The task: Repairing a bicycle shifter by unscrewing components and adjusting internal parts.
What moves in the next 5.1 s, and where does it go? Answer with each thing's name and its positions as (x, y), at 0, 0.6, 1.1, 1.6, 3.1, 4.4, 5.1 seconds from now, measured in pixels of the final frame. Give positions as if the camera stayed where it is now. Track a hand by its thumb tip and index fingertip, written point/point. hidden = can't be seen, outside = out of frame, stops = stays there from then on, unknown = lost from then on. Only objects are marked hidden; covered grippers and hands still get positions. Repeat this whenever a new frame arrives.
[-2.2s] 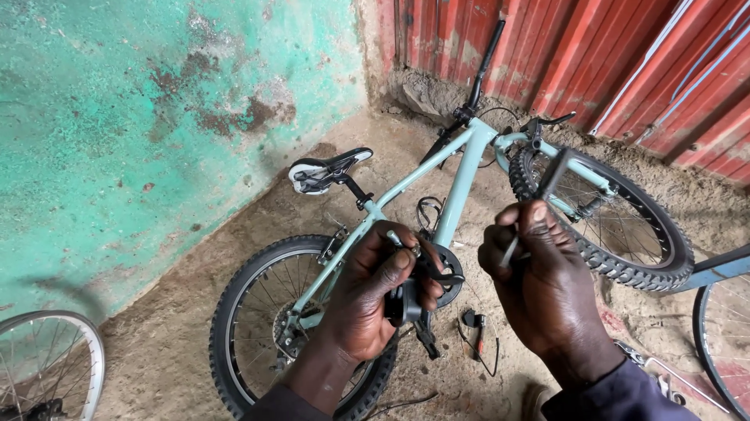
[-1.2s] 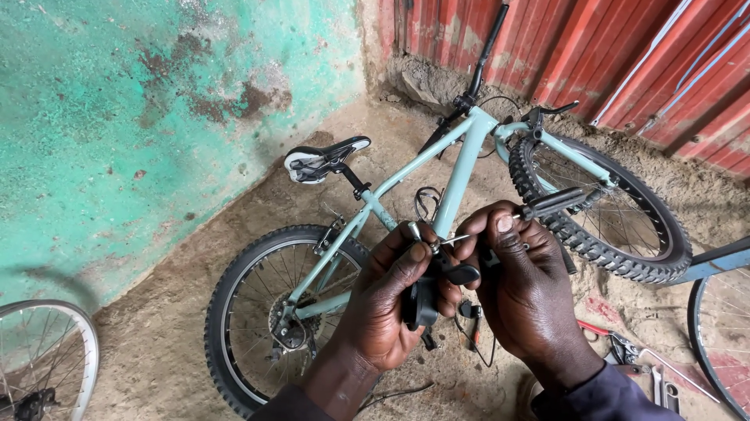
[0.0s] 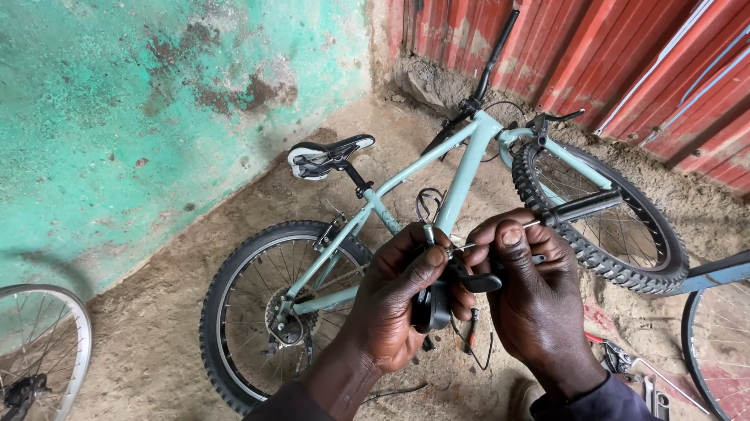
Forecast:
black-handled screwdriver: (546, 219) (548, 218) (542, 214) (544, 216) (558, 238) (539, 273) (507, 289)
black shifter housing with clamp ring: (432, 305) (433, 307) (435, 313) (434, 312) (415, 308) (417, 308) (404, 287)
shifter mechanism with black lever and metal pin: (455, 264) (456, 267) (459, 272) (459, 271) (441, 270) (442, 274) (424, 252)
left hand: (437, 256)/(444, 246) (441, 257)/(445, 249) (444, 260)/(453, 255) (440, 262)/(446, 249) (423, 260)/(435, 248) (427, 260)/(437, 248) (417, 247)/(423, 221)
right hand: (511, 228)/(482, 240) (509, 230)/(481, 240) (509, 229)/(476, 244) (515, 225)/(482, 239) (515, 243)/(478, 252) (477, 255)/(466, 246) (448, 267)/(446, 277)

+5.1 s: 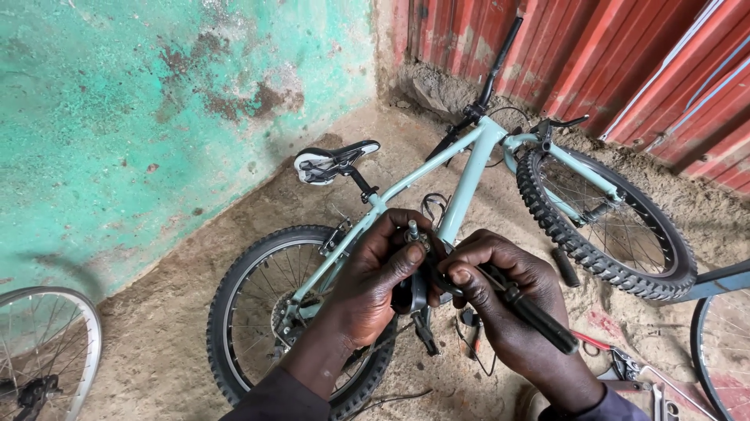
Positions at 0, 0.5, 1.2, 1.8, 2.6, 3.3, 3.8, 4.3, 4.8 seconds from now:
black-handled screwdriver: (511, 295) (519, 288) (521, 290) (545, 237) (540, 239) (541, 240) (551, 253) stops
black shifter housing with clamp ring: (409, 292) (413, 301) (414, 304) (420, 317) stops
shifter mechanism with black lever and metal pin: (429, 257) (437, 266) (434, 263) (443, 277) (445, 284) stops
left hand: (421, 252)/(428, 227) (435, 267)/(439, 243) (423, 263)/(428, 238) (431, 275)/(445, 256) (436, 283)/(451, 259) stops
right hand: (452, 273)/(451, 282) (458, 267)/(457, 258) (469, 262)/(455, 245) (488, 252)/(479, 258) (485, 257)/(475, 266) (488, 257)/(479, 270) (488, 264)/(478, 278) stops

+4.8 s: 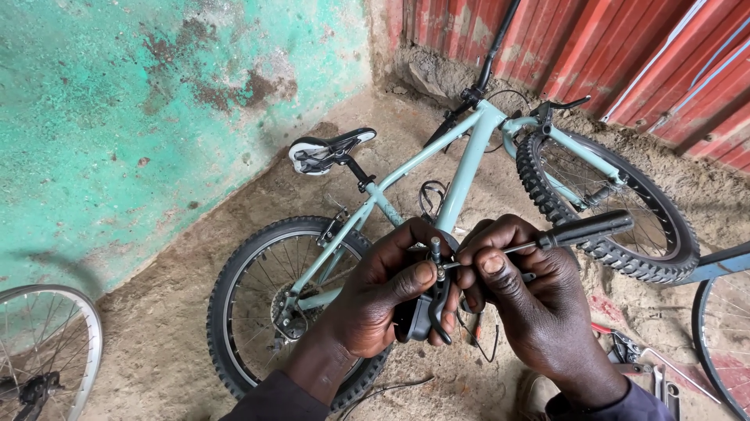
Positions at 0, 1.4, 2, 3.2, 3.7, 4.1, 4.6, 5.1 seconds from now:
black-handled screwdriver: (545, 241) (546, 239) (538, 241) (548, 232) (510, 272) (492, 286) (490, 279) (483, 274)
black shifter housing with clamp ring: (414, 316) (409, 320) (411, 321) (410, 307) (412, 295) (425, 300) (429, 304) (424, 298)
shifter mechanism with black lever and metal pin: (439, 278) (440, 282) (441, 283) (434, 269) (429, 253) (433, 250) (437, 250) (431, 247)
left hand: (428, 271)/(443, 252) (435, 284)/(448, 255) (435, 282)/(447, 261) (429, 267)/(432, 247) (425, 258)/(419, 232) (438, 258)/(431, 240) (439, 263)/(437, 241) (429, 248)/(431, 236)
right hand: (481, 255)/(469, 267) (486, 256)/(466, 270) (475, 261)/(461, 280) (493, 233)/(463, 242) (453, 263)/(446, 252) (443, 270)/(445, 257) (453, 264)/(454, 253) (442, 258)/(451, 253)

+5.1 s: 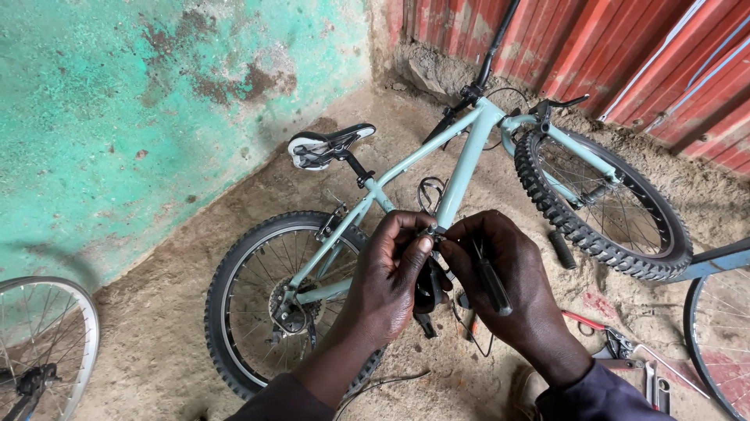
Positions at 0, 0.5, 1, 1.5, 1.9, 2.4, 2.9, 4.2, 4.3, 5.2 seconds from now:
black-handled screwdriver: (485, 269) (507, 253) (491, 259) (485, 264) (487, 262) (478, 258) (460, 269) (465, 261) (464, 261) (460, 267)
black shifter housing with clamp ring: (425, 292) (412, 279) (406, 278) (404, 279) (392, 267) (371, 235) (367, 230) (384, 229) (386, 229) (409, 239)
shifter mechanism with black lever and metal pin: (434, 242) (429, 241) (426, 250) (426, 248) (427, 243) (419, 239) (410, 249) (418, 244) (418, 244) (419, 259)
left hand: (431, 243)/(434, 231) (414, 233)/(415, 219) (419, 239)/(423, 229) (417, 240)/(423, 223) (399, 228)/(401, 223) (357, 234)/(363, 212) (363, 219)/(366, 203) (372, 220)/(362, 209) (372, 220)/(363, 208) (395, 229)/(399, 217)
right hand: (444, 253)/(453, 248) (472, 232)/(457, 243) (450, 252)/(434, 272) (447, 269)/(442, 278) (450, 266)/(438, 268) (443, 261)/(432, 259) (427, 270)/(417, 277) (432, 260)/(422, 267) (432, 261)/(423, 268) (427, 264)/(424, 276)

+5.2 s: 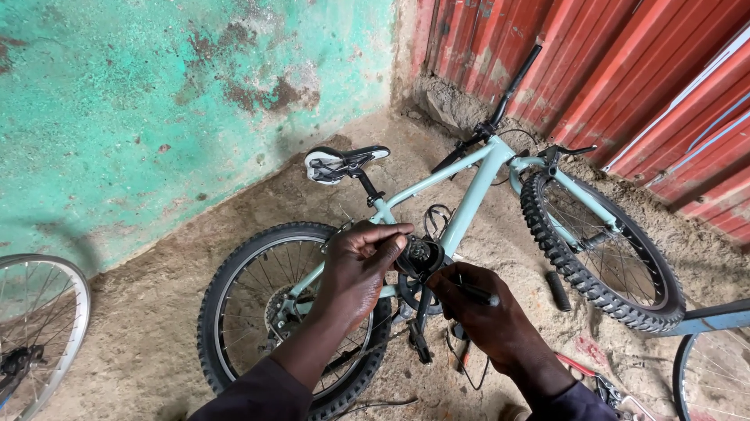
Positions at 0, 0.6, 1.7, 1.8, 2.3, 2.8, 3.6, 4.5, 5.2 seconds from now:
black shifter housing with clamp ring: (420, 255) (415, 254) (417, 253) (418, 253) (416, 249) (417, 248) (421, 253) (410, 240) (426, 256)
left hand: (408, 244)/(411, 233) (401, 244)/(405, 230) (403, 244)/(406, 231) (404, 244)/(405, 232) (401, 238)/(402, 233) (402, 238)/(402, 234) (406, 241)/(407, 238) (389, 231)/(392, 230) (415, 256)/(410, 238)
right hand: (434, 282)/(429, 293) (429, 281)/(426, 296) (428, 281)/(420, 287) (429, 280)/(418, 280) (431, 278)/(421, 278) (433, 276)/(426, 281) (432, 285)/(427, 291) (438, 282)/(427, 282) (432, 290)/(421, 278)

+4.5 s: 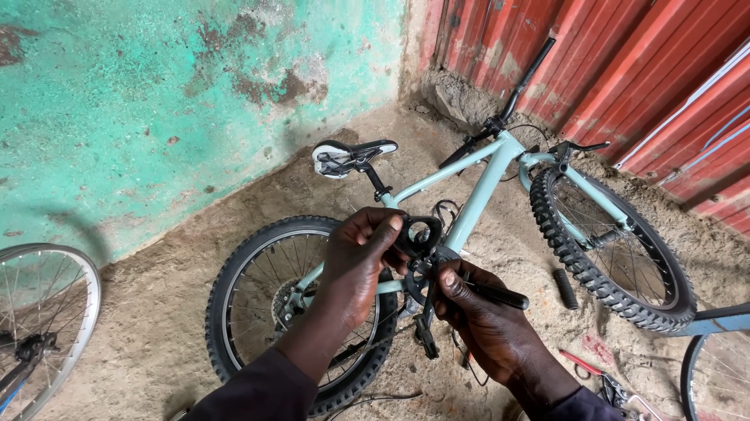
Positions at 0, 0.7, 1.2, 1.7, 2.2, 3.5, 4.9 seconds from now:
black-handled screwdriver: (483, 291) (481, 295) (484, 295) (483, 299) (483, 297) (485, 299) (498, 301)
black shifter housing with clamp ring: (420, 235) (436, 251) (436, 253) (426, 250) (424, 248) (430, 258) (440, 259)
left hand: (398, 226)/(401, 225) (425, 251)/(420, 233) (421, 247)/(418, 235) (410, 235)/(413, 232) (406, 233)/(410, 229) (416, 246)/(416, 236) (424, 291)/(436, 235)
right hand: (447, 278)/(435, 277) (440, 286)/(430, 274) (443, 286)/(434, 275) (434, 293)/(436, 294) (436, 292)/(436, 290) (438, 301)/(438, 285) (451, 292)/(437, 274)

